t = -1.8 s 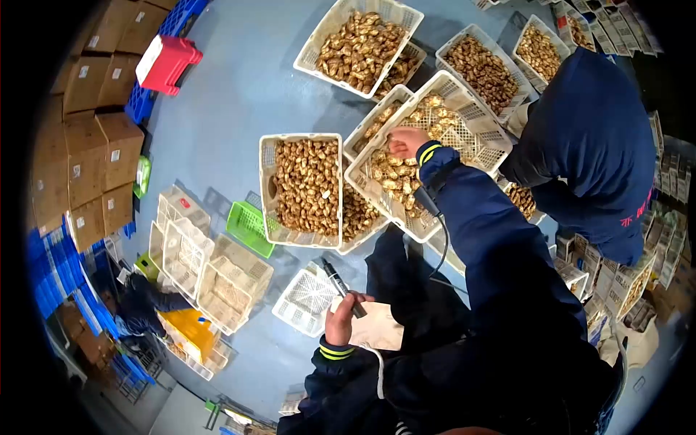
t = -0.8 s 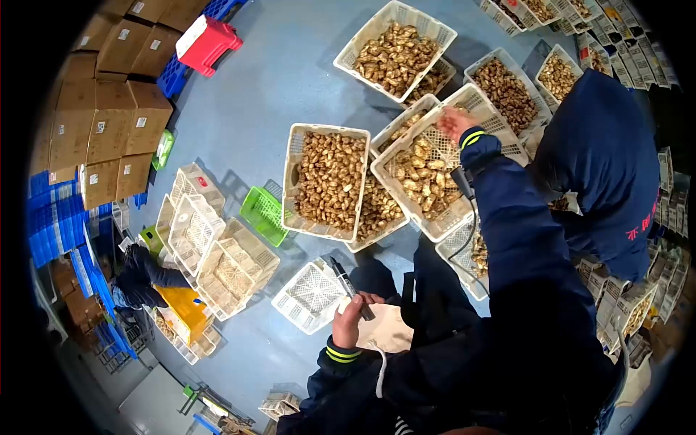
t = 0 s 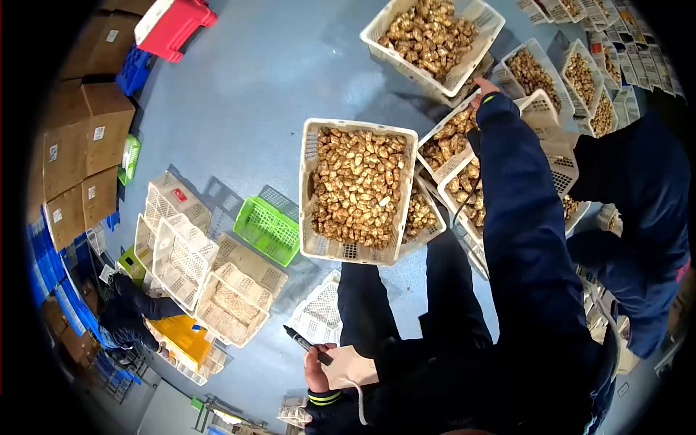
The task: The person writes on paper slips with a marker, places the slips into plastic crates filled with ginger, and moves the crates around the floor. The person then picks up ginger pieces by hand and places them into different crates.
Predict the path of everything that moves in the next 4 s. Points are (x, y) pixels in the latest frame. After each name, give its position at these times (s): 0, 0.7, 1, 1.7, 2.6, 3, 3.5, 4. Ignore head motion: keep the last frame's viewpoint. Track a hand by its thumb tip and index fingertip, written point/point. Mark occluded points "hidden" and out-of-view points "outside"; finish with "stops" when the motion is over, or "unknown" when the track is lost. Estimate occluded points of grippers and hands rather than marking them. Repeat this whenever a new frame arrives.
black marker pen: (308, 346) (338, 332) (340, 326) (342, 322) (339, 322) (337, 317) (346, 312) (366, 301)
paper slips: (350, 368) (378, 351) (380, 345) (380, 341) (377, 341) (377, 346) (390, 349) (409, 343)
white plastic crate of ginger: (432, 37) (418, 45) (399, 46) (395, 52) (322, 81) (325, 76) stops
left hand: (309, 346)/(320, 348) (339, 333)/(352, 334) (342, 326)/(355, 328) (346, 323)/(358, 325) (343, 324)/(355, 326) (341, 320)/(354, 323) (351, 315)/(366, 320) (370, 305)/(385, 312)
right hand: (478, 74)/(476, 79) (428, 70)/(430, 78) (397, 78)/(399, 88) (414, 73)/(428, 71) (350, 93)/(363, 81) (333, 123)/(332, 119) (384, 192)/(374, 198) (402, 187)/(389, 192)

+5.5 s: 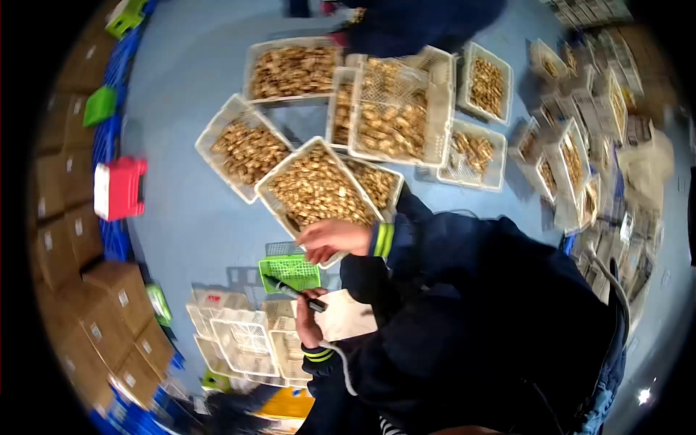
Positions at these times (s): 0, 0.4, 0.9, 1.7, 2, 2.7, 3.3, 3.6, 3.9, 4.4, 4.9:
black marker pen: (296, 294) (335, 299) (456, 252) (480, 259) (505, 247) (544, 216) (537, 191) (514, 185) (501, 191) (470, 188) (450, 174)
paper slips: (344, 315) (382, 323) (481, 283) (496, 291) (516, 282) (552, 250) (547, 221) (528, 215) (517, 218) (489, 211) (465, 192)
left hand: (297, 294)/(314, 292) (337, 299)/(348, 295) (459, 255)/(461, 257) (482, 263)/(488, 267) (507, 251)/(511, 257) (547, 220)/(545, 227) (540, 195)/(539, 205) (519, 190)/(518, 199) (506, 196)/(506, 205) (476, 192)/(477, 201) (461, 179)/(455, 186)
right hand: (307, 239)/(299, 241) (350, 276)/(337, 278) (462, 223)/(450, 227) (504, 231)/(493, 230) (521, 231)/(512, 231) (562, 187)/(556, 183) (533, 183)/(528, 181) (511, 178)/(507, 176) (487, 180)/(482, 180) (456, 174)/(455, 176) (443, 134)/(442, 142)

